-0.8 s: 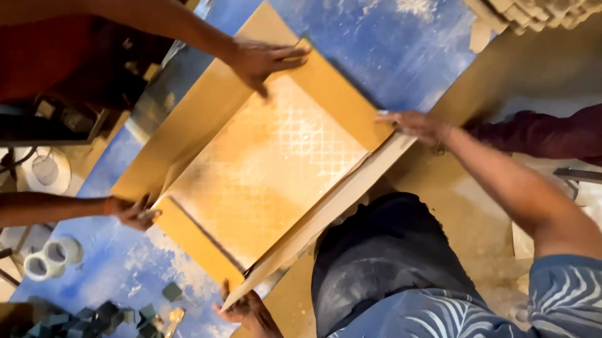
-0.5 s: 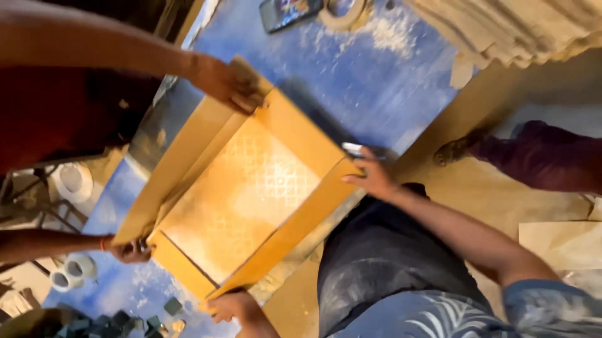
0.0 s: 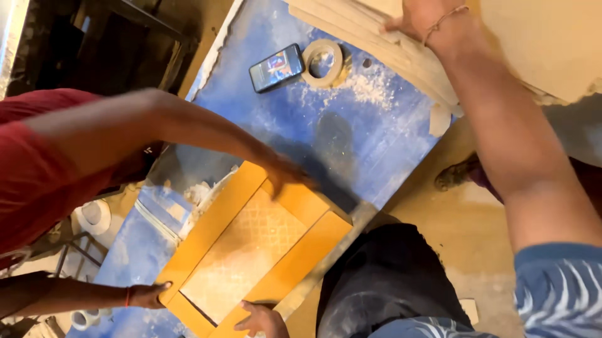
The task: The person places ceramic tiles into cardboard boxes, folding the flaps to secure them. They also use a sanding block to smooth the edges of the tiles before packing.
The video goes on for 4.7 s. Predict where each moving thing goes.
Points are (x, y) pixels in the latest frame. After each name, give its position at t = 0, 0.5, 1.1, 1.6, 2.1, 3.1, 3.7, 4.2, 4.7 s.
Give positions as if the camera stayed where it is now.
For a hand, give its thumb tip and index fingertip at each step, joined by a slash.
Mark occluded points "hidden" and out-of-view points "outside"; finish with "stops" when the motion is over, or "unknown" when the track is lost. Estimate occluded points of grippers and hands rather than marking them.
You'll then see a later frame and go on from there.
yellow cardboard box with tiles: (249, 253) (233, 215) hidden hidden hidden hidden hidden hidden hidden
flat die-cut cardboard box blank: hidden hidden (299, 205) (325, 199) (328, 202) (292, 223) stops
dark plastic corner protector: hidden hidden hidden hidden hidden hidden (173, 334) outside (288, 321)
dark plastic corner protector: hidden hidden hidden hidden hidden hidden (173, 324) outside outside
left hand: (240, 297)/(235, 325) (232, 273)/(220, 276) (363, 282)/(363, 256) (287, 195)/(279, 185) (283, 243)/(272, 220) (209, 306)/(205, 294) (162, 332)/(177, 321) outside (283, 323)/(290, 322)
right hand: (380, 31)/(412, 15) (458, 22)/outside (374, 248)/(358, 239) (318, 246)/(346, 226) (312, 235)/(339, 216) outside outside/(190, 337) outside outside

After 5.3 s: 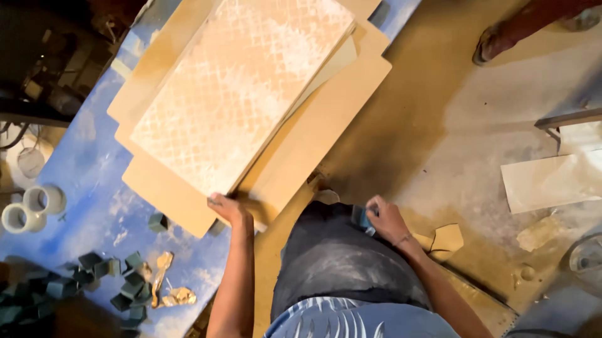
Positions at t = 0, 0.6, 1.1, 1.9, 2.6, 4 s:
flat die-cut cardboard box blank: (252, 108) (252, 108) (252, 108) (252, 108) (252, 108) (284, 94)
dark plastic corner protector: (218, 223) (247, 207) (254, 212) (252, 206) (240, 208) hidden
dark plastic corner protector: (363, 218) (404, 13) (382, 28) (388, 36) (387, 31) hidden
left hand: (213, 195)/(208, 196) (230, 204)/(224, 206) (231, 211)/(233, 208) (231, 206)/(231, 201) (237, 207)/(234, 203) (244, 211)/(231, 188)
right hand: (369, 210)/(368, 204) (409, 20)/outside (388, 24)/(381, 21) (388, 23)/(379, 30) (388, 28)/(386, 24) (379, 49)/(365, 23)

